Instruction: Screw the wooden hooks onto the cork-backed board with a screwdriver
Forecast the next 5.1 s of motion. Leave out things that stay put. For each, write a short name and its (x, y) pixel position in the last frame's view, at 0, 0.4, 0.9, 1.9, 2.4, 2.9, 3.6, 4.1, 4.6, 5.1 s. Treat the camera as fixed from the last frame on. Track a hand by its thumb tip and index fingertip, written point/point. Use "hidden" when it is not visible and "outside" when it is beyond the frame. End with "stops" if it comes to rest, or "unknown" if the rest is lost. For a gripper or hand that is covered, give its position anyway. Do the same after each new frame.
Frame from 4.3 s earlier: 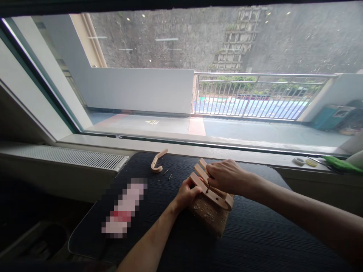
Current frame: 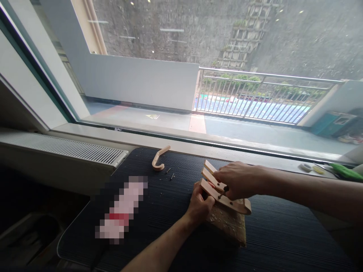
black-handled screwdriver: (226, 189) (221, 193) (228, 190) (224, 192) (226, 190) hidden hidden (225, 190) (220, 196) (240, 180)
right hand: (229, 193)/(223, 186) (228, 187)/(230, 194) (234, 189)/(232, 189) (232, 189)/(232, 195) (226, 189)/(232, 189) unknown

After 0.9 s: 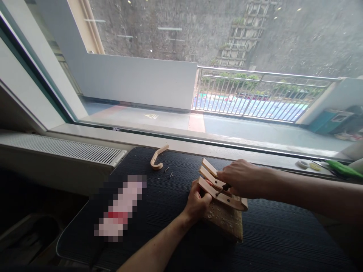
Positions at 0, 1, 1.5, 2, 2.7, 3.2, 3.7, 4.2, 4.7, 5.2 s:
black-handled screwdriver: (225, 187) (221, 189) (222, 187) hidden hidden (221, 187) (217, 193) (236, 177) (254, 203) (252, 203)
left hand: (208, 196)/(211, 186) (207, 194)/(211, 185) (207, 194)/(211, 185) (207, 194)/(211, 185) (209, 195)/(211, 185) (211, 194)/(212, 186) (209, 194)/(211, 185) (211, 195)/(211, 185) (218, 205)/(217, 188) (218, 204)/(216, 189)
right hand: (230, 187)/(228, 186) (228, 186)/(228, 192) (223, 186)/(228, 186) unknown

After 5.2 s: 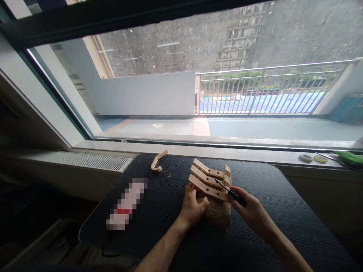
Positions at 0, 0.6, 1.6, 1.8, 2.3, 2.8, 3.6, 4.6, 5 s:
wooden block with three hooks: (213, 196) (214, 203) stops
black-handled screwdriver: (234, 195) (228, 192) (219, 193) (220, 193) (218, 195) (216, 196) (220, 193) stops
left hand: (206, 198)/(204, 185) (200, 201)/(195, 185) (198, 192)/(200, 189) (198, 192)/(200, 189) (199, 194)/(202, 189) (204, 196)/(202, 189) stops
right hand: (228, 196)/(226, 189) (234, 193)/(229, 195) (225, 190)/(219, 196) (227, 190)/(224, 197) (218, 189)/(223, 193) (215, 189)/(216, 192) (216, 184)/(225, 190) (221, 192)/(210, 192) (226, 192)/(227, 191)

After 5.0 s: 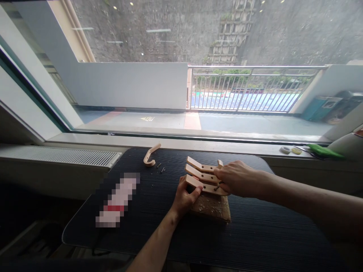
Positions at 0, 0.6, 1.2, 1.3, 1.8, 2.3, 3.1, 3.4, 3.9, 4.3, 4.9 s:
wooden block with three hooks: (209, 193) (210, 193) (209, 193) (209, 193) (209, 193) (209, 193) (208, 193) (208, 183) (207, 183) (207, 182) (209, 194)
black-handled screwdriver: (219, 186) (219, 183) (216, 185) (219, 179) (213, 179) (207, 183) (209, 188) (205, 204) (200, 206) (197, 208) (213, 176)
right hand: (224, 182)/(224, 181) (221, 175)/(227, 180) (215, 175)/(221, 179) (215, 170)/(224, 176) (209, 176)/(216, 180) (206, 176)/(213, 180) (211, 187)/(206, 185) (211, 203)/(196, 192) (209, 206)/(199, 203) (207, 200)/(202, 200) (205, 180)/(207, 181)

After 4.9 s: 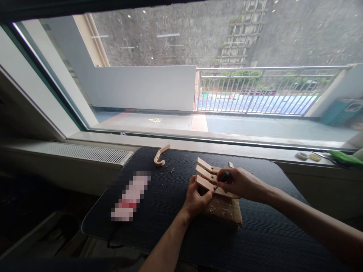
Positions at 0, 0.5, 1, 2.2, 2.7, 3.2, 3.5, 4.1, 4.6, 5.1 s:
black-handled screwdriver: (225, 178) (224, 183) (216, 187) (218, 184) (216, 185) (216, 186) (218, 184) (218, 185) (216, 186) (215, 186)
right hand: (218, 182)/(219, 183) (227, 184)/(225, 187) (220, 185)/(218, 188) (224, 183)/(221, 183) (217, 177)/(223, 180) (215, 181)/(221, 183) (219, 188)/(219, 184) (218, 186)/(218, 182) (217, 181)/(223, 183) (221, 183)/(220, 186)

